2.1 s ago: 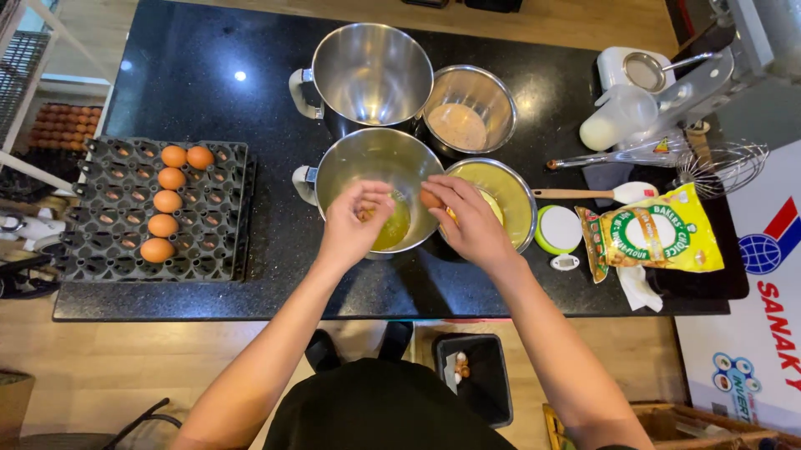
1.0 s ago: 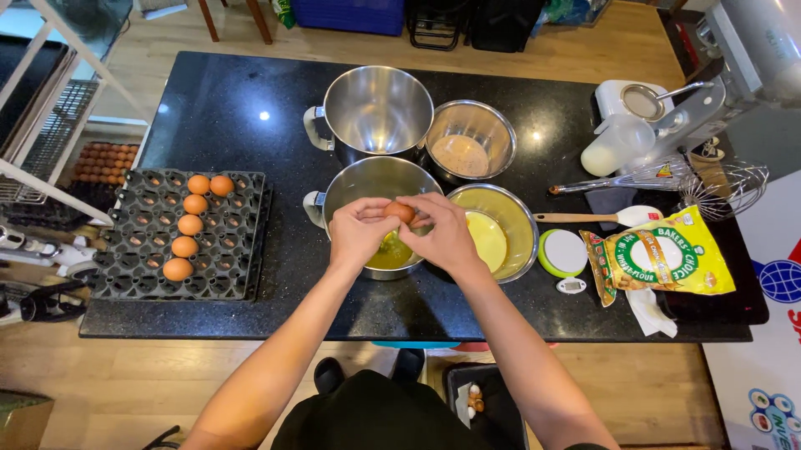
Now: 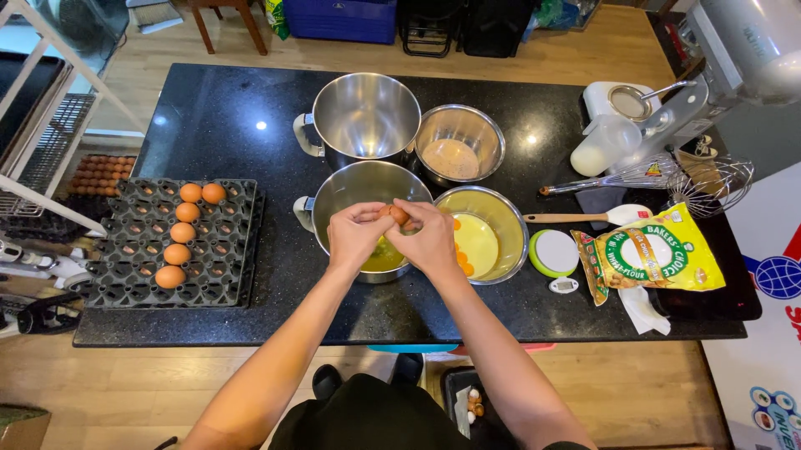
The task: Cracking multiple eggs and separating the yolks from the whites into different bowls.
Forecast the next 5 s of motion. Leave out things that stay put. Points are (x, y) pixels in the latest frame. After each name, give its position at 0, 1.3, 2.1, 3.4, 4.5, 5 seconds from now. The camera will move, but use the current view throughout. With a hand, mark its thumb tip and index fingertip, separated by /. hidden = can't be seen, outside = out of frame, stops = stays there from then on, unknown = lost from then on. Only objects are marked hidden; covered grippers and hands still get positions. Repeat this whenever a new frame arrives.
brown egg: (397, 214) (392, 201) (407, 202) (384, 200) (389, 209) (392, 209)
left hand: (390, 218)/(382, 207) (376, 210)/(372, 192) (374, 198)/(364, 171) (364, 208)/(359, 184) (361, 204)/(370, 203) (364, 210)/(368, 203)
right hand: (391, 223)/(396, 197) (403, 216)/(409, 192) (412, 212)/(419, 193) (399, 214)/(407, 190) (404, 220)/(406, 197) (407, 218)/(408, 198)

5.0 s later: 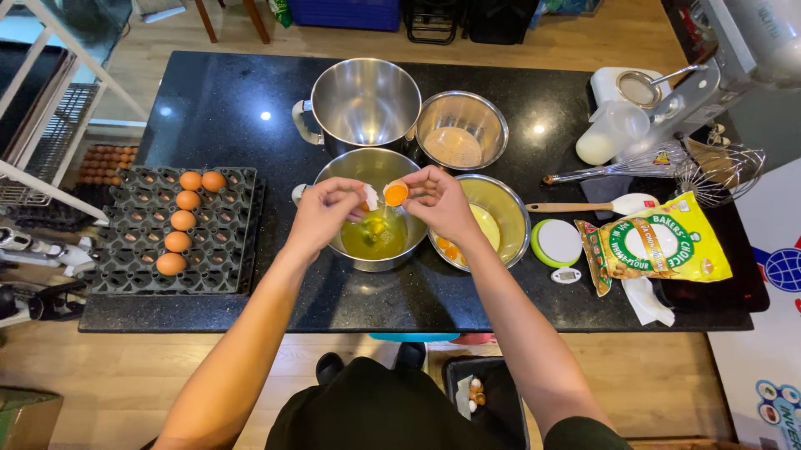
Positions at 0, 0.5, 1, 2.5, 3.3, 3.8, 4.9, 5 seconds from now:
brown egg: (389, 195) (362, 219) (335, 236) (329, 236) (430, 186) (504, 214) hidden hidden
brown egg: (213, 181) (213, 181) (213, 181) (213, 181) (213, 181) (213, 181) (253, 163) (312, 192)
left hand: (361, 195)/(365, 188) (324, 189)/(322, 186) (285, 193)/(287, 190) (277, 190)/(278, 185) (432, 185)/(425, 171) (492, 215)/(484, 205) (260, 177)/(234, 135) (316, 207)/(292, 159)
right hand: (404, 204)/(405, 184) (374, 225)/(359, 203) (350, 240)/(328, 227) (345, 240)/(322, 227) (461, 234)/(469, 220) (489, 223)/(502, 199) (405, 234)/(417, 209) (374, 234)/(383, 200)

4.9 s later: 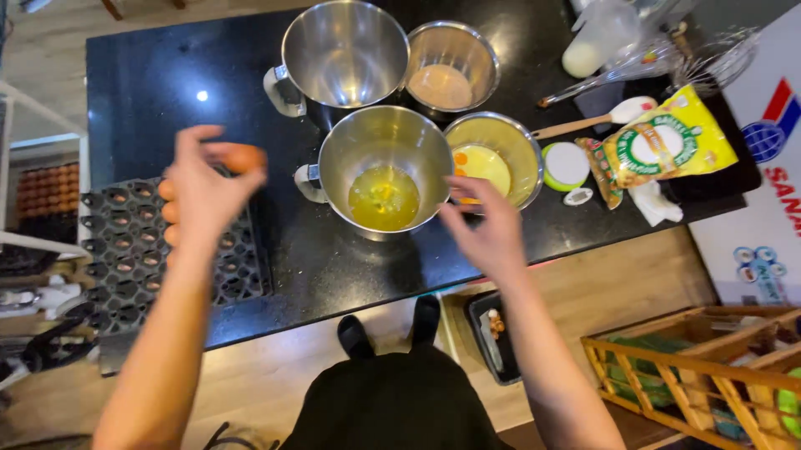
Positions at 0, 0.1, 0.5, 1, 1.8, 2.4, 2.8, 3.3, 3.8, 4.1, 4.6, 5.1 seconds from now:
brown egg: (243, 159) (322, 179) (445, 178) (440, 174) (398, 176) (395, 172) (391, 169) (389, 160) (382, 159) (382, 158) (384, 160) (394, 162)
left hand: (260, 174)/(217, 132) (335, 196)/(296, 147) (432, 200)/(390, 150) (412, 195)/(407, 171) (396, 190)/(387, 164) (395, 186)/(385, 163) (385, 176)/(380, 160) (376, 168)/(378, 147) (368, 168)/(372, 149) (364, 168)/(368, 147) (366, 167)/(369, 146) (385, 170)/(385, 146)
right hand: (442, 207)/(451, 177) (413, 214)/(417, 176) (444, 202)/(442, 164) (442, 192)/(436, 156) (403, 192)/(405, 167) (401, 183)/(400, 160) (404, 177)/(401, 156) (411, 160)/(404, 142) (409, 162)/(404, 141) (412, 162)/(408, 144) (417, 153)/(406, 152) (416, 150)/(401, 157)

